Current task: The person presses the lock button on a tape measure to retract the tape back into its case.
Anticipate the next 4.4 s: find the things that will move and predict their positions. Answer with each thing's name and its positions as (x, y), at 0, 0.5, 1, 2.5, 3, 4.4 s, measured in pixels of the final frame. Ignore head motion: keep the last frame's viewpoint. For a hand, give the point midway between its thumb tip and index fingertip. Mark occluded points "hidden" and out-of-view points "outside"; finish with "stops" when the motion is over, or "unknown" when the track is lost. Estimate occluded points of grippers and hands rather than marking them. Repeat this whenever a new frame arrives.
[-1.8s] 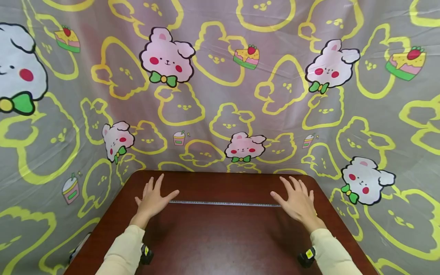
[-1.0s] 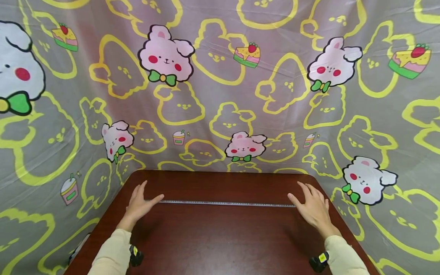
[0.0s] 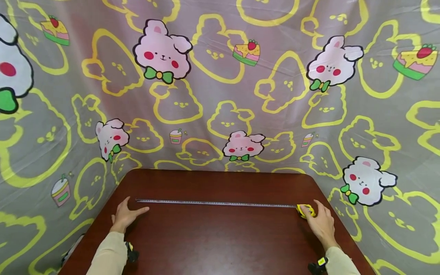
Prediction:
yellow tape measure: (305, 210) (305, 211) (305, 210) (318, 201) (324, 196) (325, 192)
left hand: (137, 202) (141, 203) (141, 204) (139, 190) (136, 188) (131, 183)
right hand: (309, 204) (304, 211) (303, 211) (317, 200) (321, 194) (322, 190)

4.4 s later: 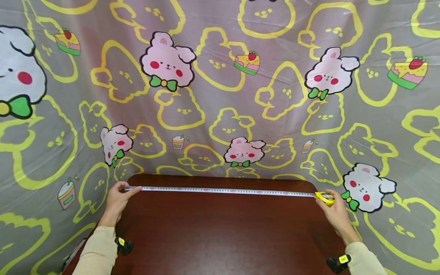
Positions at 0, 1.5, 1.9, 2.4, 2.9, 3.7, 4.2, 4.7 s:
yellow tape measure: (325, 198) (309, 196) (306, 197) (301, 199) (297, 200) (289, 200) (286, 200) (283, 201)
left hand: (134, 187) (140, 189) (142, 190) (146, 192) (149, 194) (152, 194) (155, 195) (157, 196)
right hand: (322, 196) (305, 194) (302, 195) (297, 196) (292, 197) (286, 198) (281, 199) (278, 200)

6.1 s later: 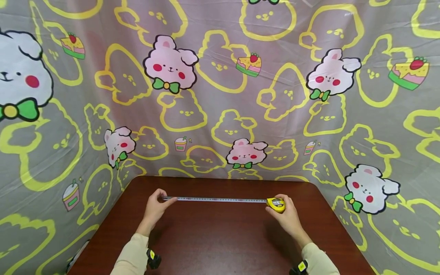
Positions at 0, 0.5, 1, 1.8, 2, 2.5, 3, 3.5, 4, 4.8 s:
yellow tape measure: (276, 204) (273, 205) (268, 205) (260, 206) (259, 207) (256, 207) (253, 207) (250, 208) (247, 209) (245, 210)
left hand: (171, 198) (175, 200) (179, 200) (187, 202) (189, 202) (192, 203) (197, 203) (201, 204) (204, 206) (206, 207)
right hand: (271, 203) (268, 204) (263, 204) (255, 206) (254, 207) (251, 207) (248, 207) (245, 208) (242, 209) (239, 210)

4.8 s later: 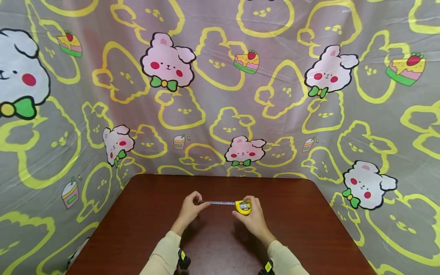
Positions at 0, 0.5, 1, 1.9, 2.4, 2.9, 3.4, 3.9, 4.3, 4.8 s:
yellow tape measure: (243, 207) (241, 207) (238, 208) (232, 208) (231, 208) (230, 208) (229, 209) (234, 210) (236, 214) (238, 218)
left hand: (205, 204) (208, 204) (210, 205) (216, 206) (218, 206) (220, 206) (222, 205) (220, 203) (218, 204) (215, 206)
right hand: (238, 207) (236, 207) (233, 208) (226, 208) (226, 208) (224, 208) (223, 209) (228, 210) (231, 214) (233, 219)

